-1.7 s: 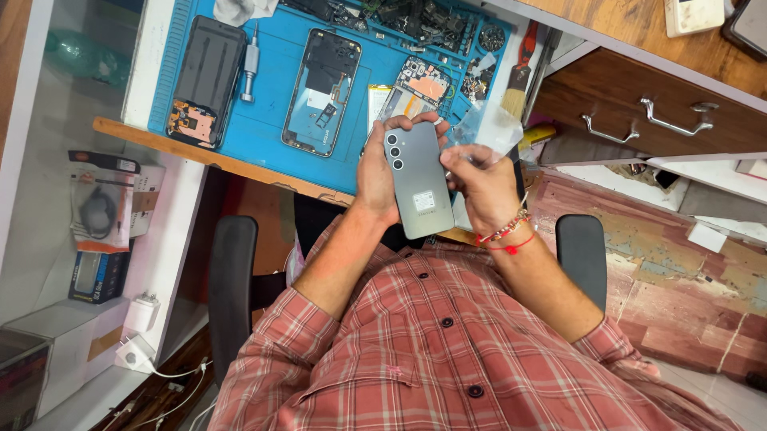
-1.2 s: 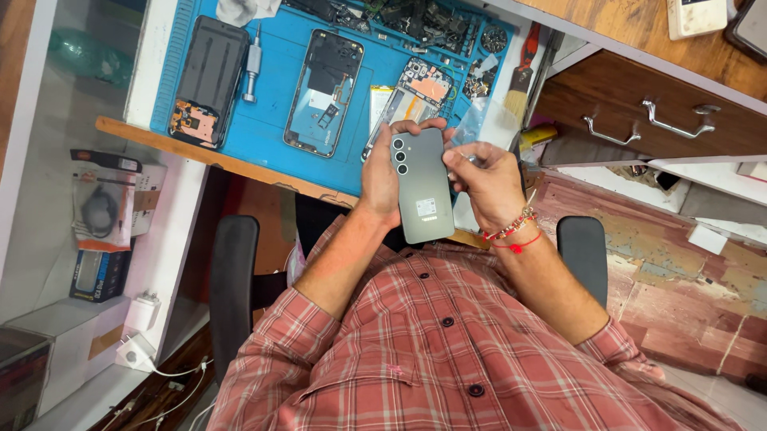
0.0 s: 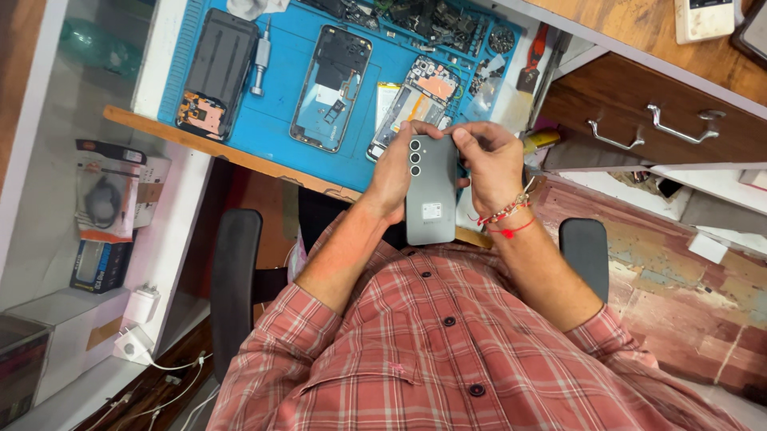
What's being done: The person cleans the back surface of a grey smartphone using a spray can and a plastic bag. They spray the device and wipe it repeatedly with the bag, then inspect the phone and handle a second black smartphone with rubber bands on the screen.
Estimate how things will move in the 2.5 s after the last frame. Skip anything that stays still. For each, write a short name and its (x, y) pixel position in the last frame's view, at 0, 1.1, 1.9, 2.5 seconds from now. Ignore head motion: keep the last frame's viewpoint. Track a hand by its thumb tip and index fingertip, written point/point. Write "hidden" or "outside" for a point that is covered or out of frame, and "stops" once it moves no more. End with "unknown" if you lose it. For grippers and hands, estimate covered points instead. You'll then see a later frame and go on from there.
grey smartphone: (431, 189) (430, 197) (428, 199) (431, 205)
clear plastic sheet: (494, 110) (469, 108) (485, 119) (485, 111)
left hand: (406, 121)/(439, 136) (417, 122)/(457, 139) (418, 126)/(452, 146) (425, 127)/(467, 155)

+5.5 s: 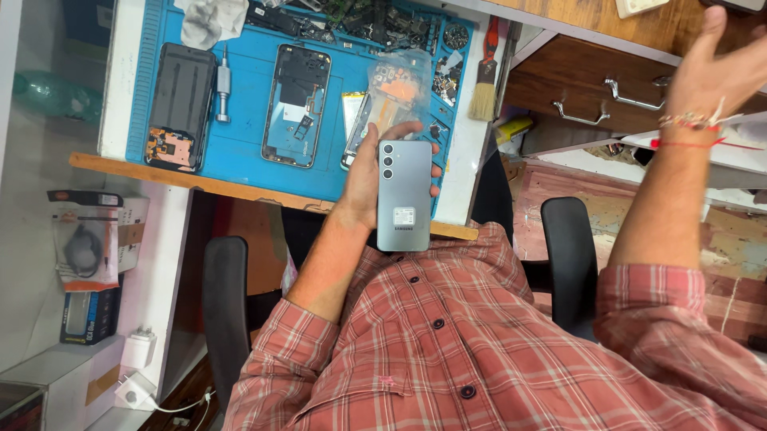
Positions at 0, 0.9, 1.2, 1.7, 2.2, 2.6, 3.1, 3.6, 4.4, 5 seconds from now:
grey smartphone: (404, 196) (405, 207) (406, 207) (404, 209) stops
clear plastic sheet: (399, 90) (437, 103) (440, 105) (454, 113) (437, 125) (432, 122) (454, 123) (480, 144) (470, 130) (462, 124)
left hand: (369, 123)/(422, 126) (379, 129)/(438, 152) (382, 129)/(443, 163) (380, 130)/(432, 156) (385, 132)/(434, 166) (378, 130)/(431, 161) (372, 138)/(429, 162) (372, 136)/(422, 166) (373, 136)/(427, 162) (376, 136)/(435, 159)
right hand: (706, 27)/outside (415, 152)/(410, 146) (420, 154)/(418, 149) (422, 155)/(423, 155) (408, 148)/(412, 146) (406, 151)/(412, 149) (418, 163)/(424, 160) (430, 172)/(427, 162) (434, 166)/(432, 161) (422, 161)/(419, 155)

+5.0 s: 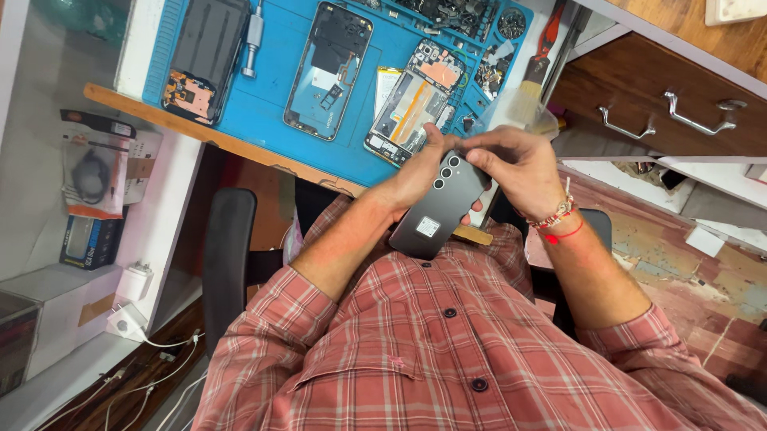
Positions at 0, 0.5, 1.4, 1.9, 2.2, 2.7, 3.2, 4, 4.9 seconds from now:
grey smartphone: (439, 205) (441, 207) (439, 207) (439, 207) (439, 208) (443, 213) (446, 218) (443, 222) (437, 168)
clear plastic sheet: (521, 121) (528, 127) (525, 124) (495, 138) (488, 133) (484, 144) (482, 163) (487, 201) (524, 153)
left hand: (427, 119)/(481, 154) (431, 123)/(479, 160) (436, 120)/(483, 161) (438, 121)/(483, 163) (440, 123)/(486, 161) (443, 127)/(488, 184) (440, 127)/(491, 185) (449, 124)/(510, 164) (425, 149)/(415, 138)
right hand: (470, 154)/(467, 147) (477, 163)/(478, 158) (481, 165)/(480, 162) (467, 154)/(469, 153) (463, 151)/(465, 151) (462, 161)/(464, 156) (465, 178)/(467, 168) (466, 193)/(466, 182) (480, 171)/(484, 169)

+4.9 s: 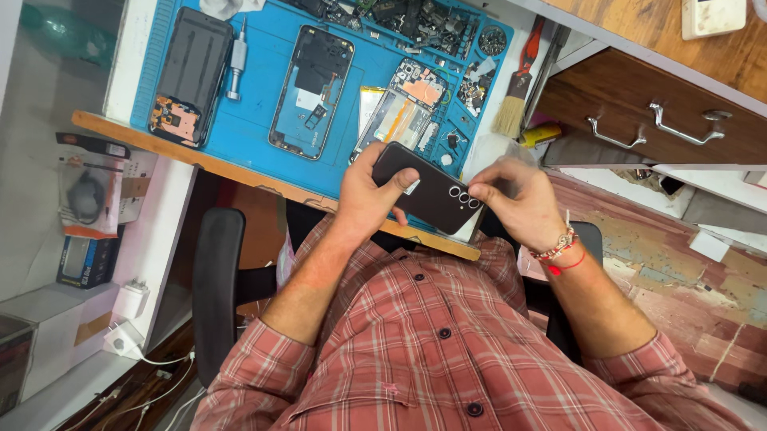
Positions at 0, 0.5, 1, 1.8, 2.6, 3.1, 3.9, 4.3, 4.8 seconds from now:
grey smartphone: (428, 188) (425, 185) (424, 184) (425, 186) (380, 153) (374, 128) (403, 122) (385, 120) (379, 124)
clear plastic sheet: (513, 171) (489, 161) (460, 157) (428, 155) (342, 82) (335, 53) (373, 61) (347, 65) (337, 74)
black smartphone wrapped in rubber bands: hidden hidden hidden hidden hidden hidden (674, 167) (677, 191) (531, 153)
wooden drawer with metal handle: (614, 121) (614, 121) (614, 121) (614, 121) (614, 121) (640, 147) (619, 204) stops
left hand: (415, 170)/(406, 158) (419, 173)/(406, 149) (421, 175)/(407, 148) (426, 181)/(411, 151) (367, 141)/(352, 125) (355, 117)/(337, 106) (383, 120)/(338, 99) (364, 122)/(323, 110) (501, 173)/(487, 109)
right hand: (470, 189)/(474, 187) (462, 179)/(469, 176) (448, 173)/(455, 168) (420, 161)/(430, 153) (566, 156)/(600, 129) (582, 153)/(597, 155) (632, 173)/(712, 163) (674, 204)/(668, 190) (545, 208)/(517, 146)

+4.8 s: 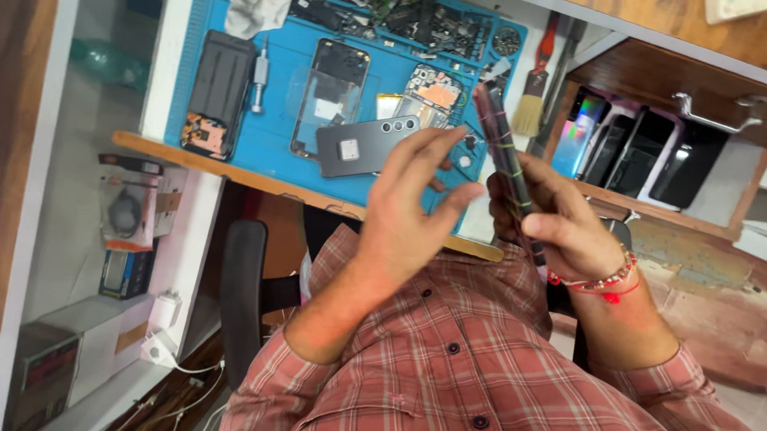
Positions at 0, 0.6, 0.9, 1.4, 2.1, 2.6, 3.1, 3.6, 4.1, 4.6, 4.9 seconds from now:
black smartphone wrapped in rubber bands: (509, 168) (469, 168) (480, 179) (452, 188) (446, 217) (455, 207) (452, 204) (411, 174) (407, 176) stops
left hand: (477, 191)/(456, 131) (445, 208)/(435, 172) (448, 225)/(441, 196) (412, 207)/(393, 170) (397, 178)/(408, 164) (414, 178)/(433, 169) (411, 175)/(431, 163) (357, 154)/(369, 137) (370, 150)/(405, 141) (358, 142)/(443, 130) (367, 148)/(426, 127)
right hand: (524, 224)/(498, 159) (445, 242)/(488, 141) (444, 229)/(507, 149) (440, 249)/(503, 158) (498, 251)/(482, 197) (492, 241)/(483, 184) (494, 246)/(483, 185) (489, 264)/(468, 198) (440, 257)/(437, 204) (410, 269)/(421, 244) (417, 261)/(442, 233)

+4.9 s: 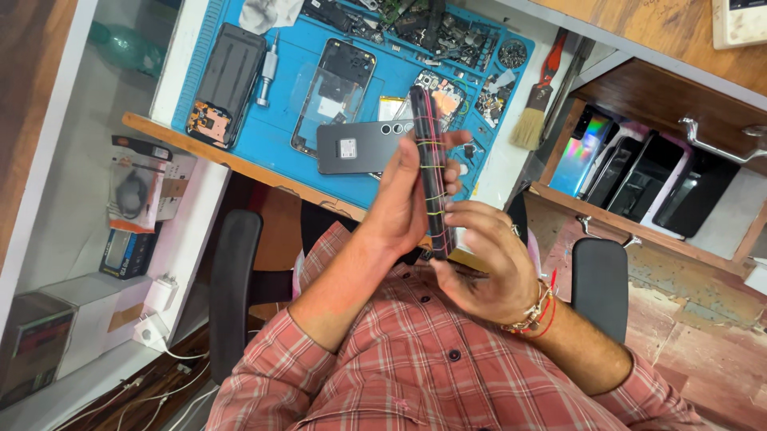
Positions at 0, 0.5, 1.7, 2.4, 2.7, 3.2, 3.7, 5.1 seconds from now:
grey smartphone: (366, 147) (366, 147) (366, 147) (366, 147) (366, 147) (366, 147) (366, 147) (388, 157)
black smartphone wrapped in rubber bands: (430, 171) (412, 165) (413, 167) (413, 170) (418, 174) (418, 176) (447, 194) (676, 187)
left hand: (397, 141)/(455, 128) (410, 149)/(379, 101) (428, 170)/(369, 99) (443, 160)/(374, 100) (453, 175)/(380, 108) (455, 177)/(379, 109) (477, 202)/(400, 141) (372, 198)/(374, 131)
right hand: (434, 259)/(465, 231) (437, 247)/(454, 192) (437, 251)/(446, 201) (461, 260)/(576, 252) (469, 246)/(488, 260) (507, 249)/(625, 266) (430, 277)/(493, 176) (651, 218)/(705, 174)

